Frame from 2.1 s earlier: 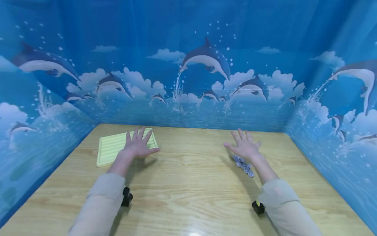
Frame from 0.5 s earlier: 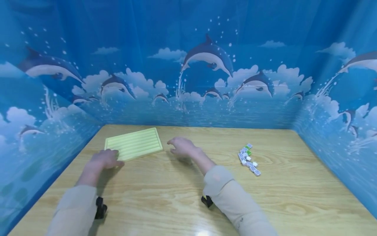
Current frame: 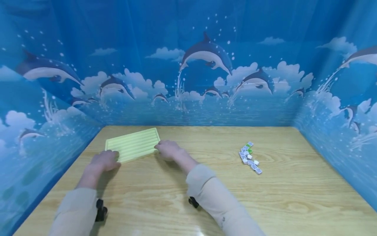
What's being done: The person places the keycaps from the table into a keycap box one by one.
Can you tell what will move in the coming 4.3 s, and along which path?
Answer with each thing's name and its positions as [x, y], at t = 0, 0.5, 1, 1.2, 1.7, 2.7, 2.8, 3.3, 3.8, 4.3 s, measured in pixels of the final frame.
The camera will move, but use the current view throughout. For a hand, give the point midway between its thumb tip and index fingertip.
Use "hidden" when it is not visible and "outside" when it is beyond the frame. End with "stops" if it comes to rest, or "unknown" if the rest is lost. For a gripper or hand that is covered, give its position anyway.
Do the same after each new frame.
light green ridged keycap tray: [134, 145] [134, 145] [137, 146] [140, 146] [145, 147] [155, 147] [156, 147] [159, 148] [163, 149] [169, 150]
left hand: [117, 160] [118, 159] [121, 160] [123, 159] [128, 160] [139, 161] [139, 161] [142, 162] [146, 163] [150, 164]
right hand: [156, 151] [158, 155] [161, 154] [162, 153] [168, 156] [180, 155] [180, 156] [185, 157] [189, 158] [194, 161]

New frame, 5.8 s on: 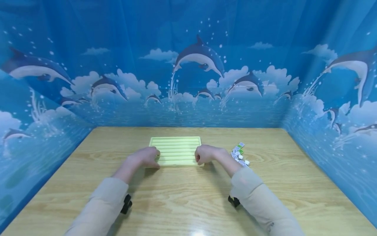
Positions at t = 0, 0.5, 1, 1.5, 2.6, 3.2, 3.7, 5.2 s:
light green ridged keycap tray: [176, 151] [179, 151] [184, 151] [188, 152] [194, 154] [197, 155] [199, 156] [201, 157]
left hand: [156, 165] [160, 165] [165, 165] [171, 165] [177, 167] [180, 164] [186, 165] [188, 168]
right hand: [200, 163] [203, 164] [207, 166] [211, 167] [219, 168] [223, 171] [224, 171] [232, 148]

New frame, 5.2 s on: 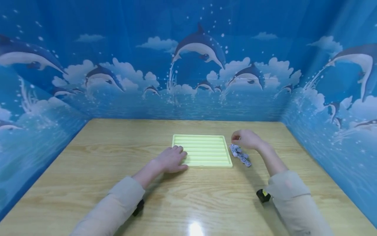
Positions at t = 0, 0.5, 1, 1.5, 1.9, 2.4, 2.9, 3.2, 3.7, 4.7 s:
pale lavender keycap: [241, 138] [241, 138] [240, 137] [242, 139] [245, 138] [237, 135] [228, 136] [222, 136] [216, 136] [195, 135]
right hand: [231, 142] [241, 135] [240, 138] [244, 143] [243, 139] [236, 135] [228, 137] [221, 136] [214, 136] [193, 136]

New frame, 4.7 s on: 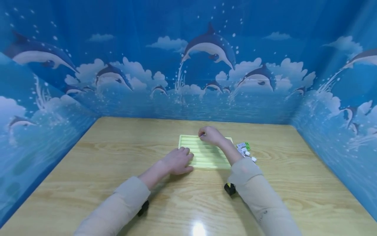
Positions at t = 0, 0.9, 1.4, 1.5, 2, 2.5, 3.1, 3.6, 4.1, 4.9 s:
pale lavender keycap: [203, 136] [188, 137] [185, 136] stops
right hand: [200, 137] [187, 137] [184, 138] [184, 138] [183, 139] [184, 138] [183, 138] [184, 137] [194, 135] [231, 136]

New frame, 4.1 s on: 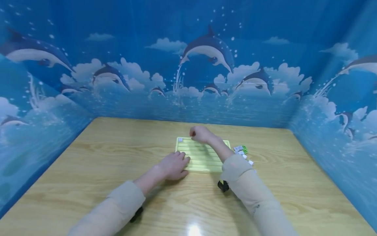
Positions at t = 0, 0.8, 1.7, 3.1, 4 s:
pale lavender keycap: [240, 148] [240, 148] [240, 146] [224, 135] [204, 136]
right hand: [191, 138] [228, 139] [239, 147] [221, 134] [199, 138]

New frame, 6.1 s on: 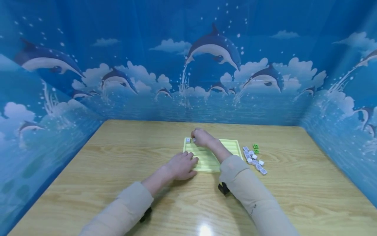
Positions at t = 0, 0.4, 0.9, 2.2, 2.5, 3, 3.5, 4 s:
pale lavender keycap: [246, 149] [246, 149] [246, 149] [246, 149] [246, 149] [246, 149] [244, 149] [244, 136]
right hand: [193, 140] [193, 141] [193, 141] [204, 138] [224, 138] [244, 147] [243, 147] [243, 137]

